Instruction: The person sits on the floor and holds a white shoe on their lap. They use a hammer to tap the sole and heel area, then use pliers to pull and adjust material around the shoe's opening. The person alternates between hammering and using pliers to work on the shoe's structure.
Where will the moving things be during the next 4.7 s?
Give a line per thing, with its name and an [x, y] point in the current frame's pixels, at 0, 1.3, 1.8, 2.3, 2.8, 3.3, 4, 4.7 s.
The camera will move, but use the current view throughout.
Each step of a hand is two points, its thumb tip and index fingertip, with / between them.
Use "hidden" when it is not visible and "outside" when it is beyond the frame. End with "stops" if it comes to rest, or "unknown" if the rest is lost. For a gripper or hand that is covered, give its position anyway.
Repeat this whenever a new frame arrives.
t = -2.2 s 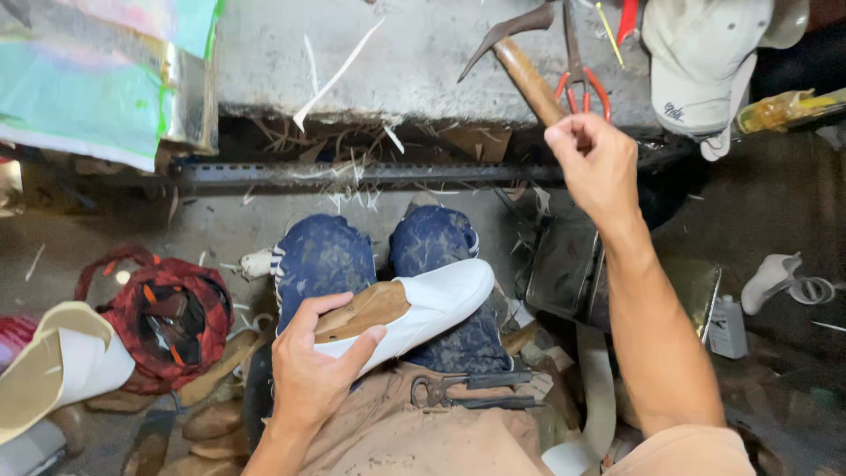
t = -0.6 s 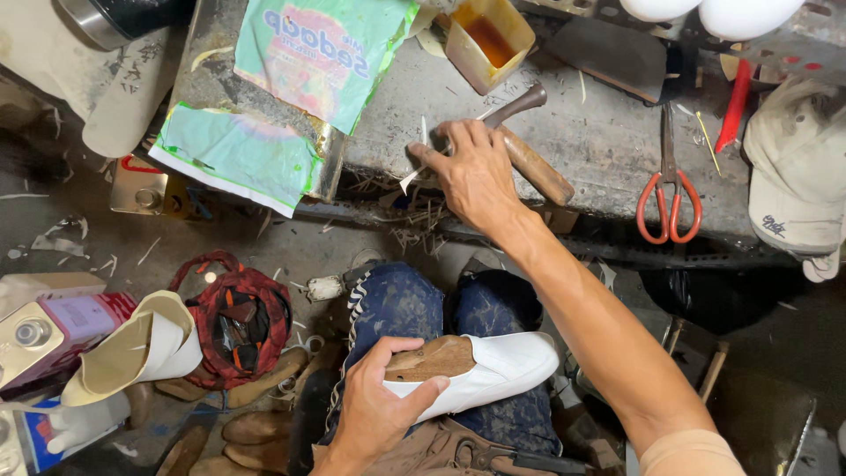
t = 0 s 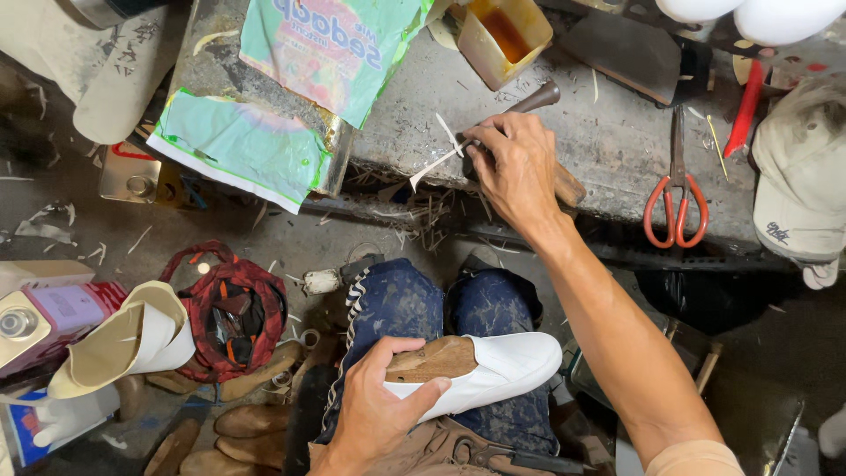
wooden-handled hammer: [535, 159] [535, 159] [535, 159] [535, 159] [535, 159] [535, 159] [551, 174] [563, 205]
right hand: [472, 148]/[467, 135] [613, 151]/[609, 137] [580, 86]/[583, 78] [633, 188]/[622, 192] [621, 342]/[610, 349] [608, 123]/[610, 98] [566, 170]/[568, 154] [605, 97]/[584, 89]

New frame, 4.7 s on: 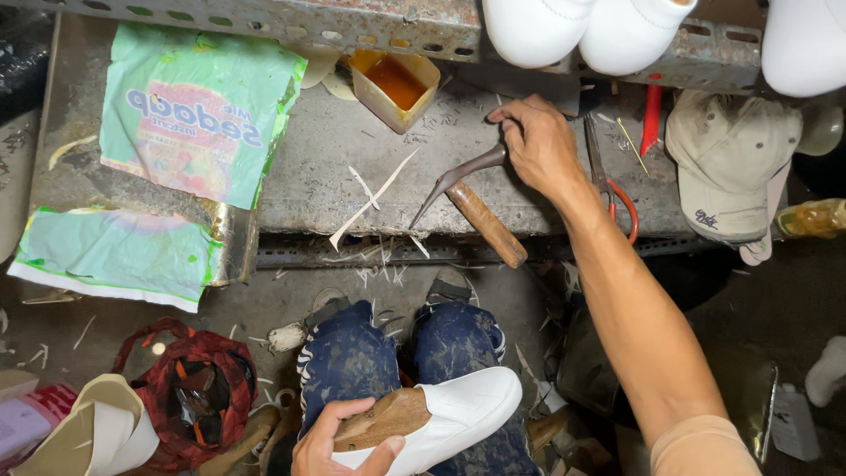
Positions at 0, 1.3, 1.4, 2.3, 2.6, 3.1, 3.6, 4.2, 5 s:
white shoe on wooden last: [427, 419] [429, 424] [429, 428] [423, 448] stops
left hand: [396, 439]/[372, 404] [398, 443]/[376, 406] [399, 448]/[377, 411] [410, 465]/[383, 434] [407, 464]/[382, 436] [407, 467]/[379, 438] [405, 466]/[379, 437] [404, 462]/[377, 434] [394, 447]/[370, 413]
right hand: [510, 123]/[491, 117] [498, 242]/[493, 243] [511, 312]/[508, 313] [456, 458]/[451, 457] [457, 457]/[453, 458] [456, 458]/[454, 459] [456, 457]/[453, 457] [442, 455]/[446, 455] [472, 217]/[478, 200]

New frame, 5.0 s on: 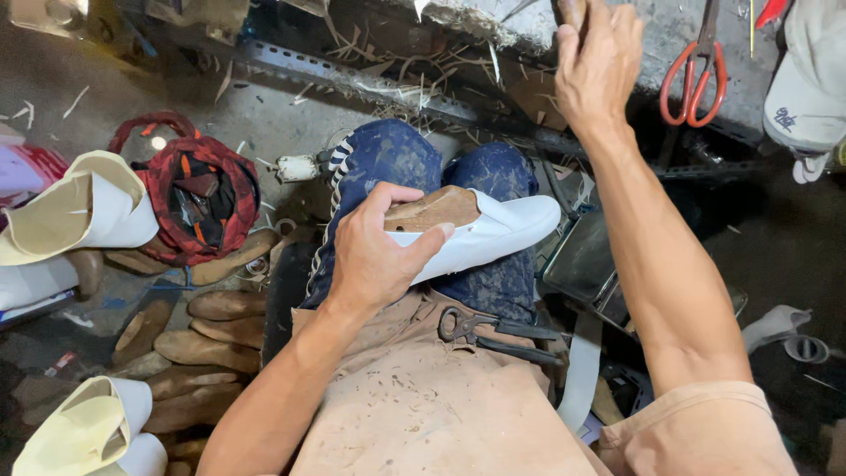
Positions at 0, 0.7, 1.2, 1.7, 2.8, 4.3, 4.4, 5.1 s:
white shoe on wooden last: [465, 234] [463, 235] [461, 231] [450, 237] [494, 329] [466, 176] [466, 177] [474, 153]
wooden-handled hammer: [572, 13] [619, 247] [580, 275] [559, 248] [653, 88] stops
black-handled pincer pliers: [489, 333] [489, 333] [489, 333] [489, 333] [488, 341] [472, 252] [473, 251] [481, 216]
left hand: [443, 228]/[419, 199] [443, 238]/[421, 203] [443, 233]/[416, 199] [430, 226]/[409, 190] [492, 365]/[446, 294] [430, 212]/[444, 184] [432, 213]/[445, 185] [438, 172]/[449, 140]
right hand: [571, 27]/[585, 7] [587, 245]/[587, 253] [551, 270]/[546, 263] [536, 251]/[535, 236] [500, 326]/[511, 312] [473, 278]/[465, 258] [471, 279]/[464, 260] [477, 244]/[474, 262]

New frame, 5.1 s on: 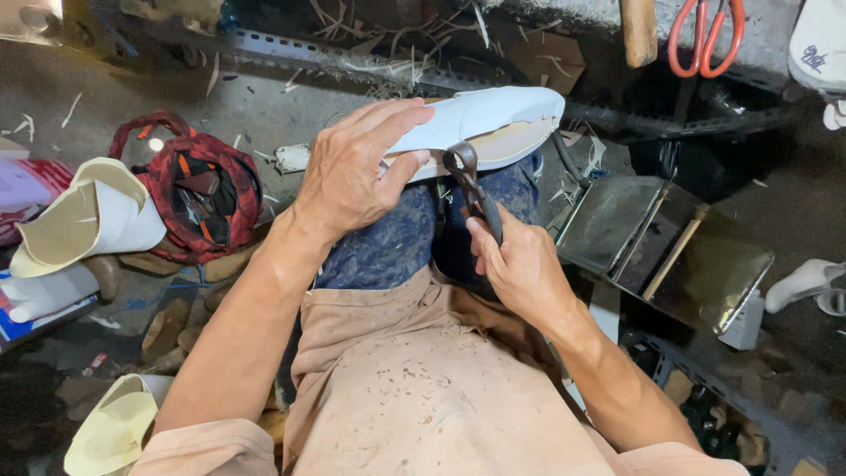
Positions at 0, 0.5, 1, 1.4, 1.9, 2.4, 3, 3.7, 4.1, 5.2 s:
white shoe on wooden last: [460, 130] [466, 135] [470, 158] [473, 156] [468, 152] [468, 170] [473, 190] [482, 165] stops
black-handled pincer pliers: [475, 196] [469, 210] [457, 232] [454, 230] [463, 211] [455, 234] [517, 241] [515, 216] [510, 212] [505, 220]
left hand: [424, 153]/[432, 118] [434, 167]/[442, 131] [421, 199]/[437, 147] [446, 191]/[435, 125] [441, 183]/[427, 123] [419, 209]/[439, 136] [457, 226]/[474, 188] [452, 198]/[466, 152] [455, 195]/[464, 149] [474, 200]/[468, 135]
right hand: [472, 225]/[471, 243] [467, 229]/[462, 241] [459, 251]/[461, 257] [456, 253]/[462, 251] [483, 249]/[486, 197] [461, 260]/[476, 202] [528, 274]/[537, 235] [521, 238]/[526, 217] [517, 232]/[522, 210] [510, 246]/[521, 236]

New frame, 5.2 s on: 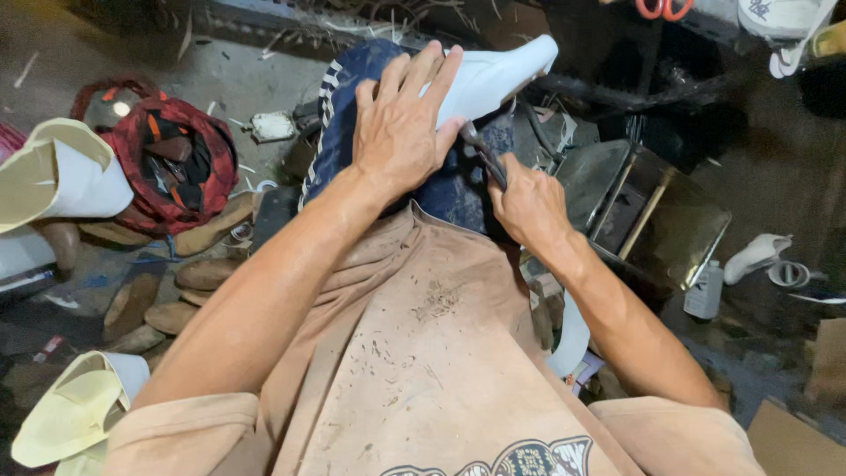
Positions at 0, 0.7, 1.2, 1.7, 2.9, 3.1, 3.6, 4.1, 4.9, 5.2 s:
white shoe on wooden last: [467, 85] [468, 82] [475, 78] [465, 87] [453, 89] [452, 90] [458, 89] [451, 89] [457, 102] [463, 89]
black-handled pincer pliers: [489, 159] [509, 140] [520, 128] [523, 134] [587, 113] [517, 139] [534, 132] [511, 216] [524, 143] [526, 134]
left hand: [460, 127]/[455, 52] [455, 113]/[466, 50] [456, 110]/[469, 42] [469, 118]/[462, 47] [452, 107]/[456, 49] [450, 112]/[455, 51] [453, 108]/[461, 55] [450, 105]/[455, 53] [455, 126]/[465, 57] [451, 114]/[461, 46]
right hand: [495, 184]/[506, 174] [512, 167]/[527, 170] [522, 139]/[529, 135] [527, 155]/[543, 163] [578, 143]/[560, 148] [517, 151]/[513, 157] [548, 144]/[551, 126] [498, 221]/[481, 218] [528, 162]/[556, 176] [529, 152]/[542, 143]

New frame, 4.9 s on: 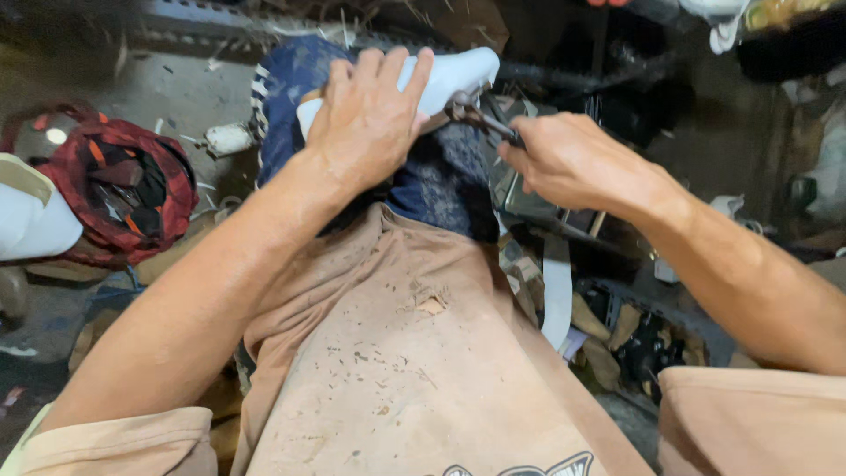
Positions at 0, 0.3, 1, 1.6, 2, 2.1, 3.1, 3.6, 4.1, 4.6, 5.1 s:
white shoe on wooden last: [420, 89] [426, 75] [414, 72] [419, 78] [422, 71] [424, 67] [427, 77] [434, 70] [427, 96] [418, 106] [399, 99]
wooden-handled hammer: outside outside outside outside outside outside outside outside outside outside [585, 39]
black-handled pincer pliers: [493, 126] [495, 116] [497, 107] [484, 150] [492, 101] [494, 102] [484, 147] [489, 118] [483, 164] [461, 261] [461, 261]
left hand: [421, 114]/[424, 41] [416, 102]/[419, 29] [434, 97]/[412, 30] [426, 103]/[426, 32] [425, 93]/[428, 30] [430, 85]/[425, 25] [443, 90]/[443, 46] [441, 78]/[442, 42] [464, 112]/[443, 80] [459, 86]/[442, 66] [424, 108]/[432, 74]
right hand: [500, 145]/[528, 156] [499, 134]/[511, 124] [497, 124]/[513, 153] [495, 168]/[490, 160] [504, 121]/[517, 124] [511, 122]/[514, 106] [493, 162]/[501, 173] [497, 130]/[501, 124] [476, 167]/[481, 191] outside [544, 57]/[531, 47]

